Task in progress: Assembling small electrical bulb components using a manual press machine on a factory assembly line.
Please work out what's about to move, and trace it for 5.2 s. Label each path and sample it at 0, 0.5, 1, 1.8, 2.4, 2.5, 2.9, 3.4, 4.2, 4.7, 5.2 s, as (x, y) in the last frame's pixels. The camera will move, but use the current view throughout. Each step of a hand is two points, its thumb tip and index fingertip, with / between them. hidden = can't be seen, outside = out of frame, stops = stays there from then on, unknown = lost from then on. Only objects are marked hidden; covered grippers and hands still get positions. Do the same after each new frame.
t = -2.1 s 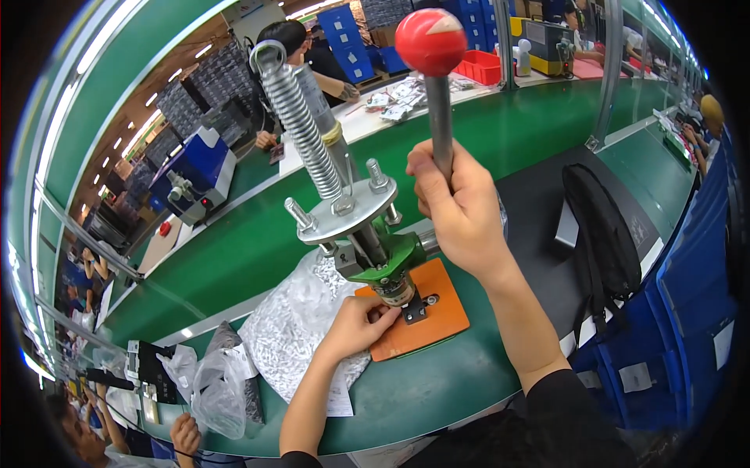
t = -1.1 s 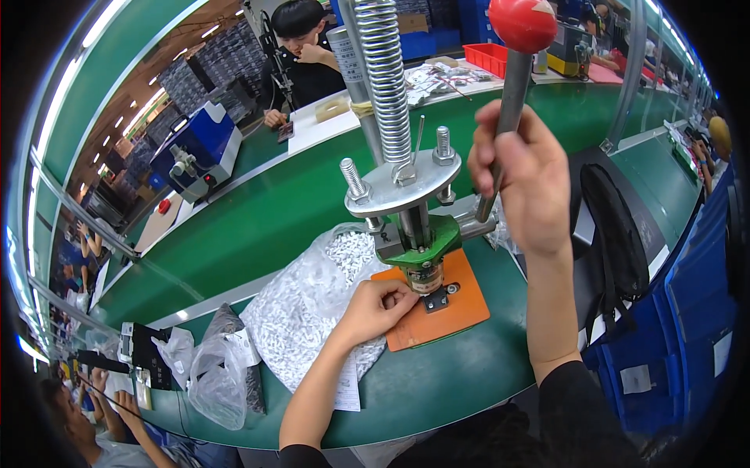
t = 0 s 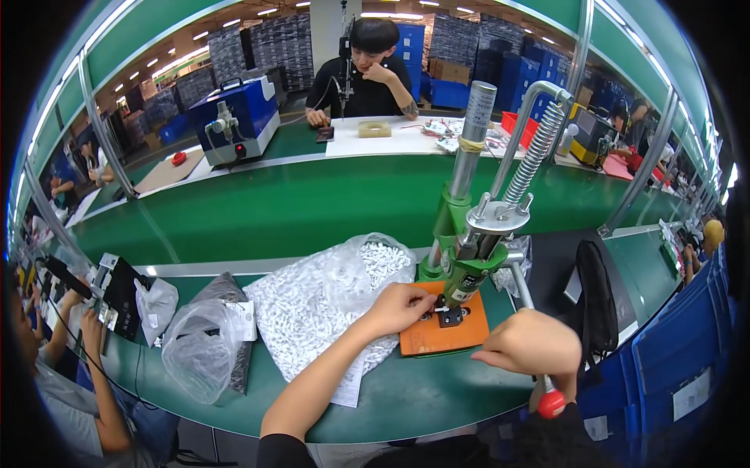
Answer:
press lever with red ball knob: (536, 333) (531, 329) (529, 318) (614, 229) (591, 172) (594, 173) (587, 172) (569, 166) (564, 165) stops
small white plastic bulb socket: (439, 309) (447, 310) (451, 308) (455, 305) (446, 300) (448, 300) (445, 298) hidden hidden hidden hidden
left hand: (437, 297)/(432, 306) (442, 301)/(434, 309) (447, 310)/(443, 307) (448, 307)/(443, 305) (441, 304)/(436, 303) (441, 304)/(436, 303) (440, 302)/(433, 303) (356, 363)/(352, 356) (163, 354)/(163, 356) (169, 362)/(160, 357) (218, 324)/(216, 323)
right hand: (484, 371)/(504, 366) (477, 348)/(496, 350) (480, 338)/(494, 345) (633, 214)/(599, 242) (588, 184)/(564, 173) (582, 191)/(562, 177) (579, 193)/(557, 178) (570, 188)/(547, 177) (566, 189)/(543, 173) (565, 188)/(541, 173) (567, 187)/(540, 179)

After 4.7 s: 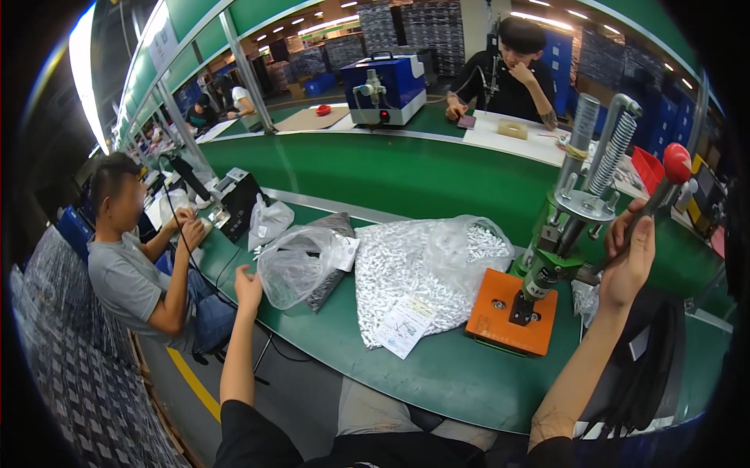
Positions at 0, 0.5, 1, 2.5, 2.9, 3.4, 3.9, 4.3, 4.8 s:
press lever with red ball knob: (655, 200) (654, 201) (656, 202) (644, 213) stops
left hand: (260, 269)/(254, 263) (320, 252)/(318, 252) (316, 255)/(317, 248) (443, 268)/(448, 256) (445, 266)/(449, 256) (444, 268)/(448, 258) (437, 258)/(439, 250) stops
right hand: (647, 219)/(630, 199) (647, 216)/(626, 202) (642, 215)/(625, 201) (458, 278)/(475, 274) (461, 279)/(476, 278) (463, 273)/(479, 280) (454, 257)/(452, 257) (455, 249)/(455, 239) (455, 255)/(453, 248)

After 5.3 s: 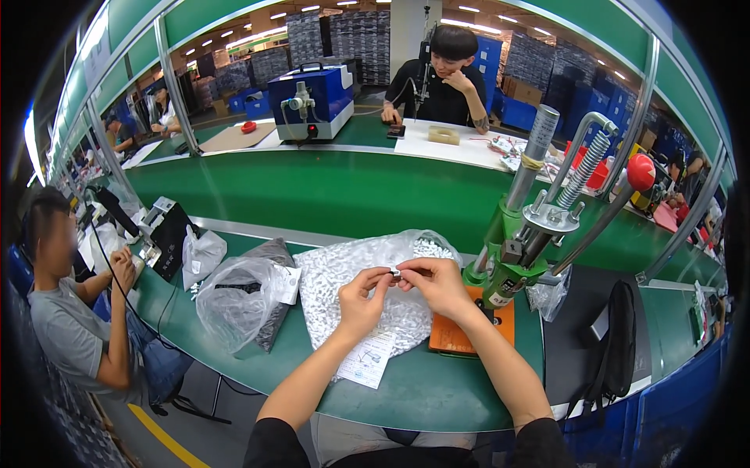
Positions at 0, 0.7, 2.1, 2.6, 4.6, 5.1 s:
small white plastic bulb socket: (395, 271) (399, 278) (399, 276) (386, 278) (435, 321) (438, 326)
left hand: (389, 278)/(389, 270) (394, 283)/(395, 273) (395, 284)/(397, 271) (386, 283)/(386, 275) (428, 325)/(432, 317) (425, 336)/(435, 322)
right hand: (405, 273)/(399, 268) (406, 275)/(400, 274) (403, 274)/(401, 274) (488, 369)/(491, 352) (442, 328)/(446, 322) (442, 333)/(446, 329)

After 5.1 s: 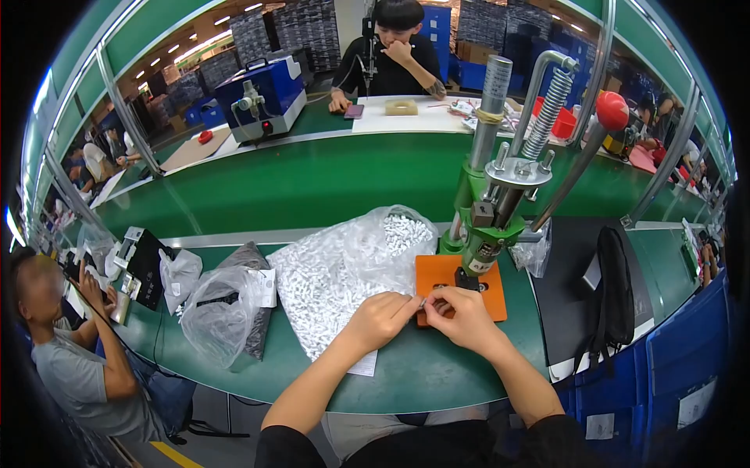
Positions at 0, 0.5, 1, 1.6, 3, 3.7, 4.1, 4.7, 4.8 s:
small white plastic bulb socket: (423, 302) (422, 302) (419, 291) (418, 295) (419, 297) (455, 281) stops
left hand: (412, 314)/(418, 299) (411, 307)/(418, 295) (412, 302)/(414, 290) (416, 301)/(420, 304) (413, 302)/(412, 299) (447, 283)/(445, 277) (448, 288)/(449, 276) (437, 298)/(453, 278) (438, 298)/(453, 278)
right hand: (428, 309)/(432, 303) (425, 303)/(427, 295) (425, 301)/(423, 302) (421, 307)/(421, 308) (500, 286)/(499, 289) (530, 248)/(523, 264) (528, 247)/(521, 263) (554, 228)/(543, 234) (566, 215)/(561, 206)

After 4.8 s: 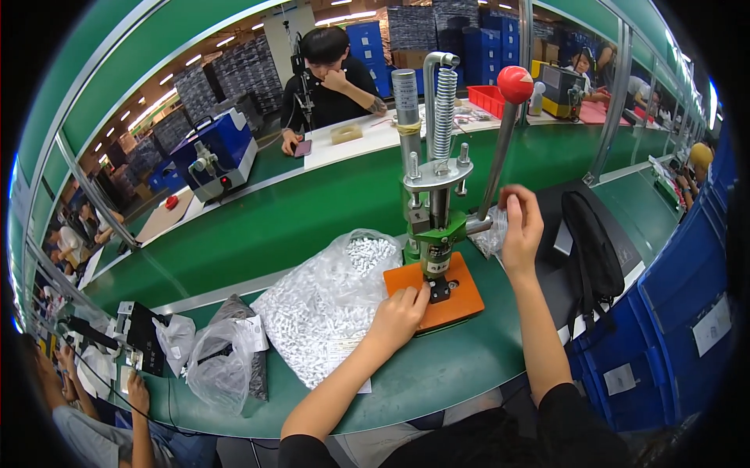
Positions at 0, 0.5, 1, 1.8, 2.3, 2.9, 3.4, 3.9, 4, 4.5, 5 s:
press lever with red ball knob: (504, 140) (510, 135) (512, 298) (546, 211) (510, 127) (516, 123) (509, 129) (501, 127) (503, 127) (499, 133) (508, 127)
small white plastic bulb socket: (429, 283) (430, 285) (428, 290) (425, 284) (432, 289) (246, 439) (192, 385) hidden hidden hidden hidden
left hand: (415, 307)/(423, 284) (417, 299)/(419, 291) (416, 302)/(413, 300) (421, 293)/(417, 287) (424, 302)/(418, 299) (250, 442)/(247, 441) (194, 389)/(192, 391) (200, 394)/(192, 392) (229, 385)/(225, 380) (363, 268)/(366, 262) (362, 280)/(360, 273)
right hand: (512, 196)/(505, 189) (491, 141)/(498, 164) (498, 312)/(511, 321) (530, 212)/(516, 214) (505, 145)/(486, 146) (505, 147)/(485, 141) (501, 149)/(481, 146) (495, 148)/(477, 150) (497, 149)/(478, 151) (493, 153)/(474, 157) (502, 150)/(484, 149)

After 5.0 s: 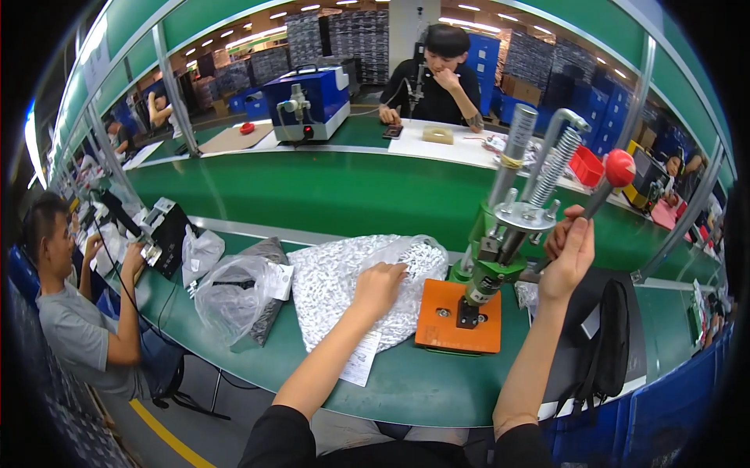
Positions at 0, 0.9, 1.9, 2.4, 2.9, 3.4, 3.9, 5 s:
press lever with red ball knob: (596, 201) (594, 221) stops
small white plastic bulb socket: hidden hidden hidden (442, 269) (444, 281) (444, 282) (434, 287) (452, 296)
left hand: (403, 276)/(404, 269) (404, 272)/(401, 270) (402, 266)/(402, 257) (430, 276)/(433, 259) (434, 291)/(437, 273) (432, 286)/(441, 269) (428, 293)/(434, 275) (450, 299)/(453, 291)
right hand: (583, 219)/(567, 211) (260, 291)/(257, 287) (334, 307)/(332, 299) (466, 280)/(463, 270) (458, 285)/(458, 274) (459, 290)/(455, 280) (444, 290)/(442, 279) (539, 290)/(539, 286)

